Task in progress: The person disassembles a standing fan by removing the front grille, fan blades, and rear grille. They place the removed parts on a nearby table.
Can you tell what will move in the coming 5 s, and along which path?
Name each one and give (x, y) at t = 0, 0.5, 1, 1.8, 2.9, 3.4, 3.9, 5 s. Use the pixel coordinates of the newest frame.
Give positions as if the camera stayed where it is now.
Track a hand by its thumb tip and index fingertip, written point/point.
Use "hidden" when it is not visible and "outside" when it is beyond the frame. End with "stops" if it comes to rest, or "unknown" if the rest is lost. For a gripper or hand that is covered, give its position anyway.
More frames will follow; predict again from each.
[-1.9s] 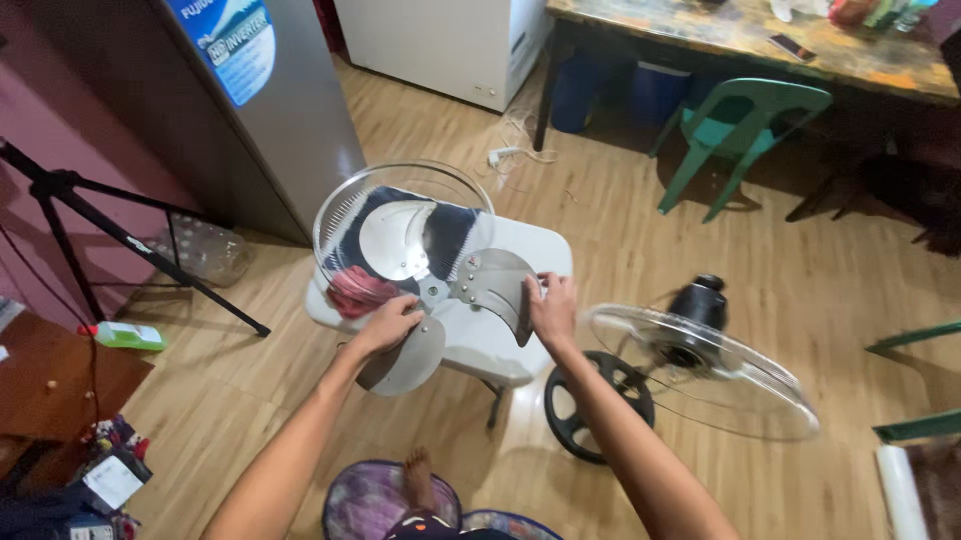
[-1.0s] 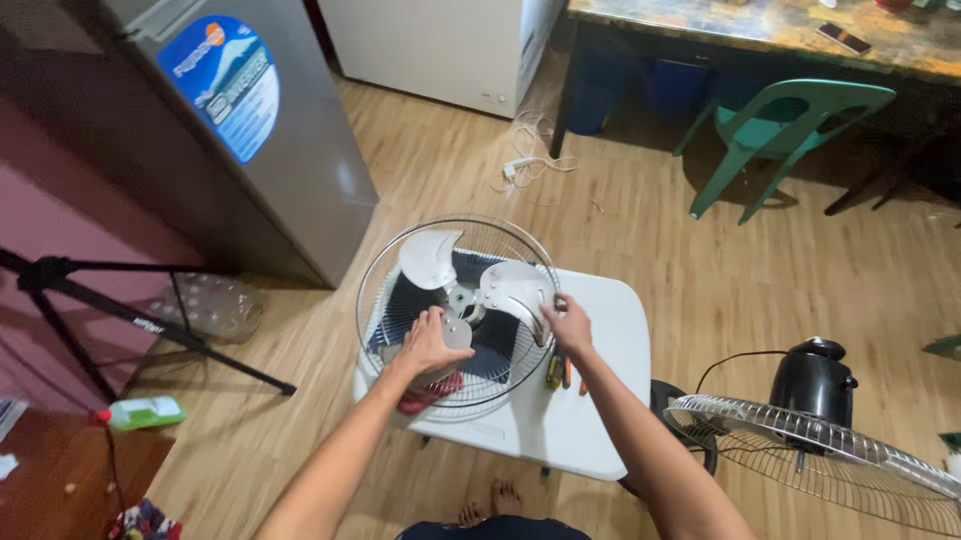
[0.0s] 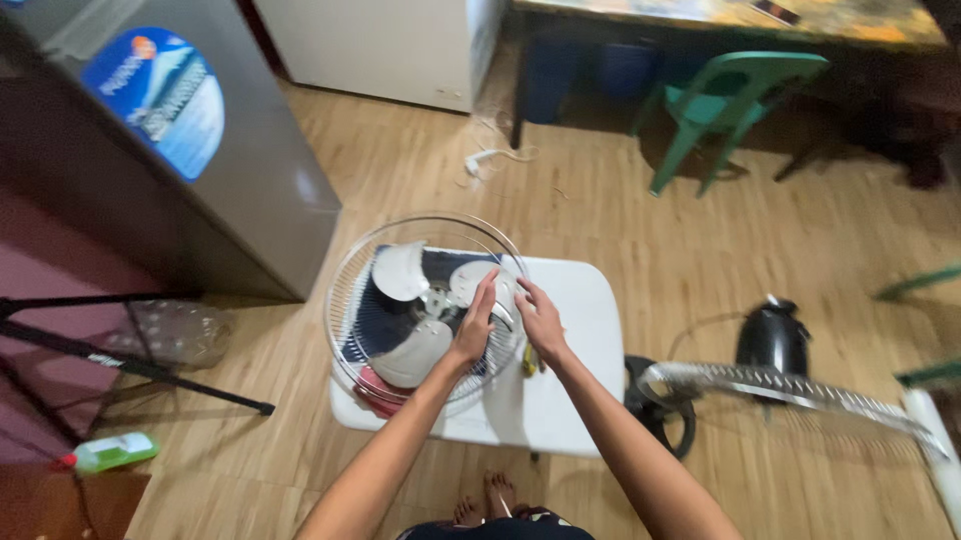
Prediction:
rear wire grille with open hub: (788, 408) (788, 408) (767, 403) (761, 392) (762, 376) stops
black plastic lock nut: (780, 403) (780, 403) (780, 403) (775, 396) (778, 379) stops
left hand: (486, 293)/(494, 274) (702, 394)/(705, 369) (854, 448)/(849, 418) (834, 371)/(832, 368) (811, 334)/(817, 327) (794, 331)/(809, 322) (802, 330)/(808, 327) (805, 333)/(810, 328)
right hand: (518, 298)/(520, 280) (695, 388)/(696, 371) (787, 425)/(783, 420) (771, 392)/(761, 391) (768, 369)/(757, 372) (771, 369)/(767, 368) (757, 371)/(786, 381) (794, 373)/(776, 368)

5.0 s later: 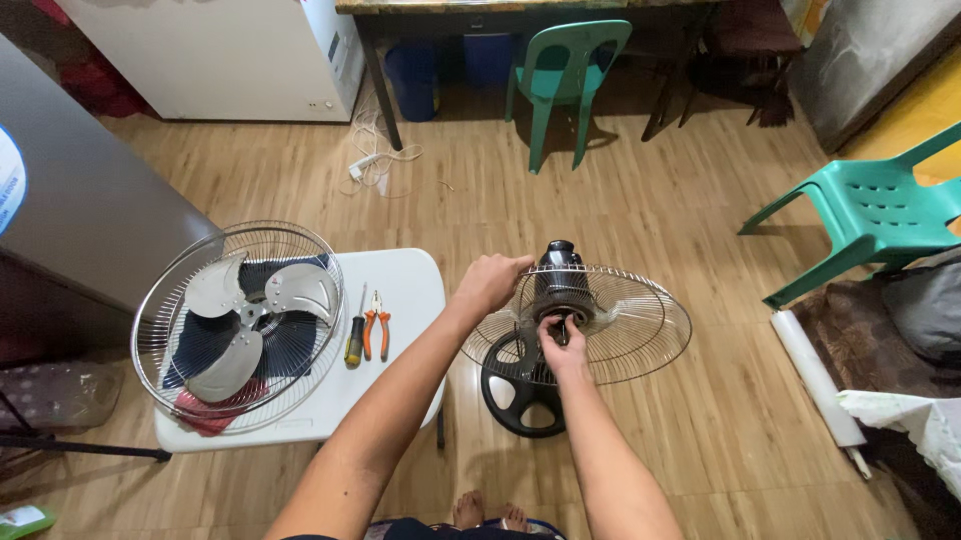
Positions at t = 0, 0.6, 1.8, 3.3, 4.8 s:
right hand: (570, 311)/(559, 310) (557, 324)/(574, 324) (558, 321)/(577, 322) (557, 317)/(554, 318) (577, 317)/(557, 326)

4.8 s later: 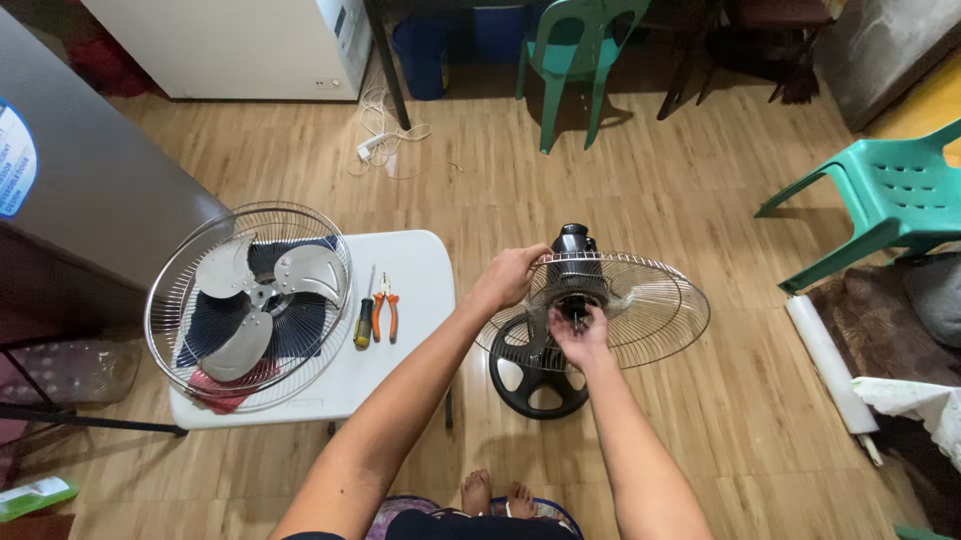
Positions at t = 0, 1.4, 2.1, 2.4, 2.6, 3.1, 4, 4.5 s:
right hand: (589, 303)/(569, 312) (592, 310)/(583, 314) (576, 302)/(597, 306) (594, 303)/(575, 306) (594, 303)/(558, 311) (573, 301)/(596, 306) (566, 308)/(587, 305) (564, 310)/(593, 305)

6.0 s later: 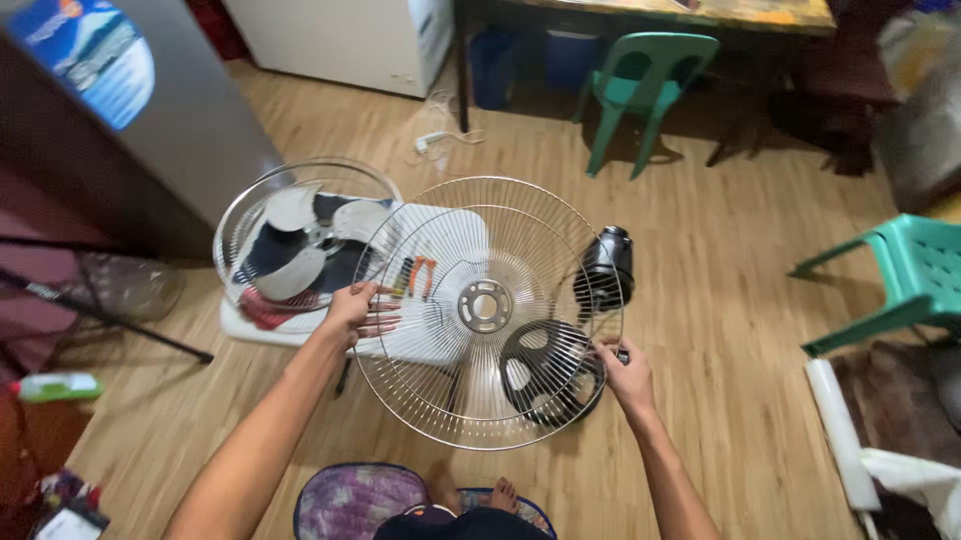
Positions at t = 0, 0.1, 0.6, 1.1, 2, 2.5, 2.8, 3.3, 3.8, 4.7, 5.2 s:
silver three-blade fan propeller: (317, 234) (317, 234) (317, 234) (317, 234) (321, 222) (337, 211) (331, 203) (397, 199) (388, 128) (301, 184) (302, 201)
rear wire grille with open hub: (485, 306) (468, 304) (392, 290) (320, 238) (269, 175) (273, 174) (262, 173) (261, 175) (289, 204) (328, 229) (325, 226)
black plastic lock nut: (622, 355) (604, 341) (518, 291) (434, 223) hidden hidden (355, 253) (423, 263) (411, 211) (328, 243) (326, 256)
left hand: (374, 283)/(388, 290) (356, 290)/(370, 296) (248, 298)/(264, 297) (160, 256)/(176, 245) (121, 191)/(136, 183) (125, 173)/(142, 169) (116, 174)/(133, 168) (112, 178)/(128, 171) (151, 196)/(167, 193) (224, 233)/(231, 226) (232, 226)/(210, 224)
right hand: (600, 343)/(600, 340) (585, 331)/(586, 331) (497, 282)/(500, 287) (413, 206)/(414, 219) (331, 247)/(337, 249) (351, 244)/(352, 244) (349, 237)/(350, 235) (417, 243)/(419, 244) (402, 184)/(406, 185) (317, 219)/(320, 224) (317, 235)/(318, 242)

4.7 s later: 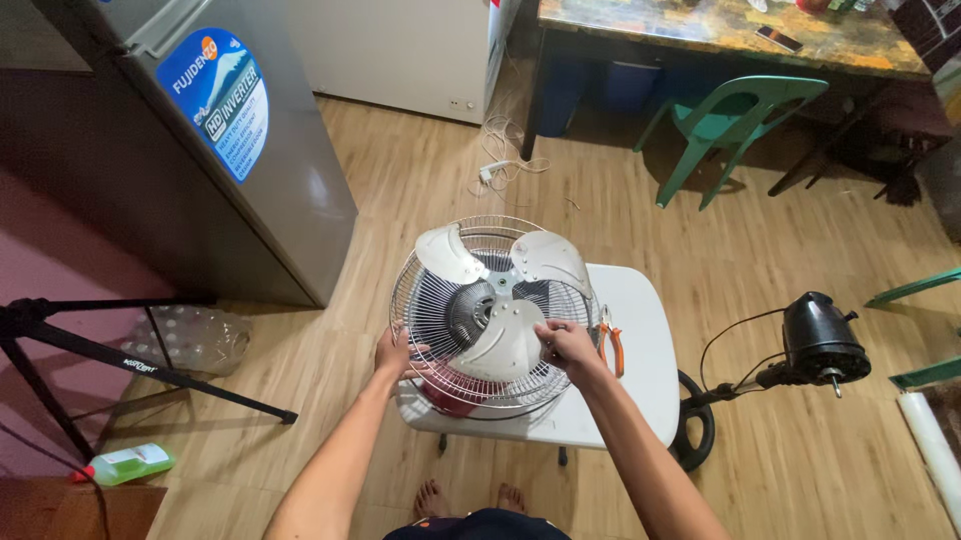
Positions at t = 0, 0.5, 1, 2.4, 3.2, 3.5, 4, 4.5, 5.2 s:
silver three-blade fan propeller: (503, 282) (495, 297) (495, 304) (487, 320) stops
rear wire grille with open hub: (486, 312) (484, 309) (482, 313) (474, 334) stops
black plastic lock nut: (548, 353) (535, 362) (525, 367) (526, 330) hidden hidden hidden hidden hidden
left hand: (405, 332)/(402, 321) (414, 325)/(381, 320) (408, 333)/(379, 307) (466, 323)/(459, 307) (580, 398)/(575, 384) (707, 446)/(699, 423) (826, 460)/(815, 433) (920, 464)/(908, 434) (918, 433)/(909, 394)
right hand: (536, 326)/(532, 328) (522, 338)/(521, 344) (515, 344)/(516, 348) (511, 331)/(528, 320) (593, 406)/(605, 387) (703, 454)/(708, 432) (823, 468)/(833, 450) (917, 471)/(927, 453) (938, 445)/(946, 427)

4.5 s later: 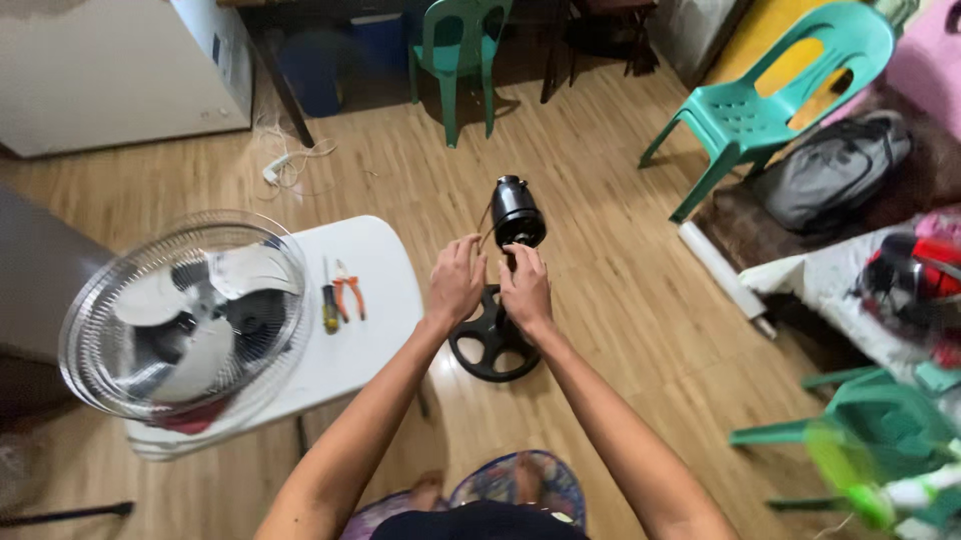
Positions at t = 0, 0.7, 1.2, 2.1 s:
left hand: (483, 257)/(477, 238) (511, 236)/(499, 209) (507, 240)/(507, 228) (456, 238)/(454, 229)
right hand: (500, 264)/(506, 248) (545, 240)/(549, 224) (531, 261)/(524, 268) (521, 248)/(513, 258)

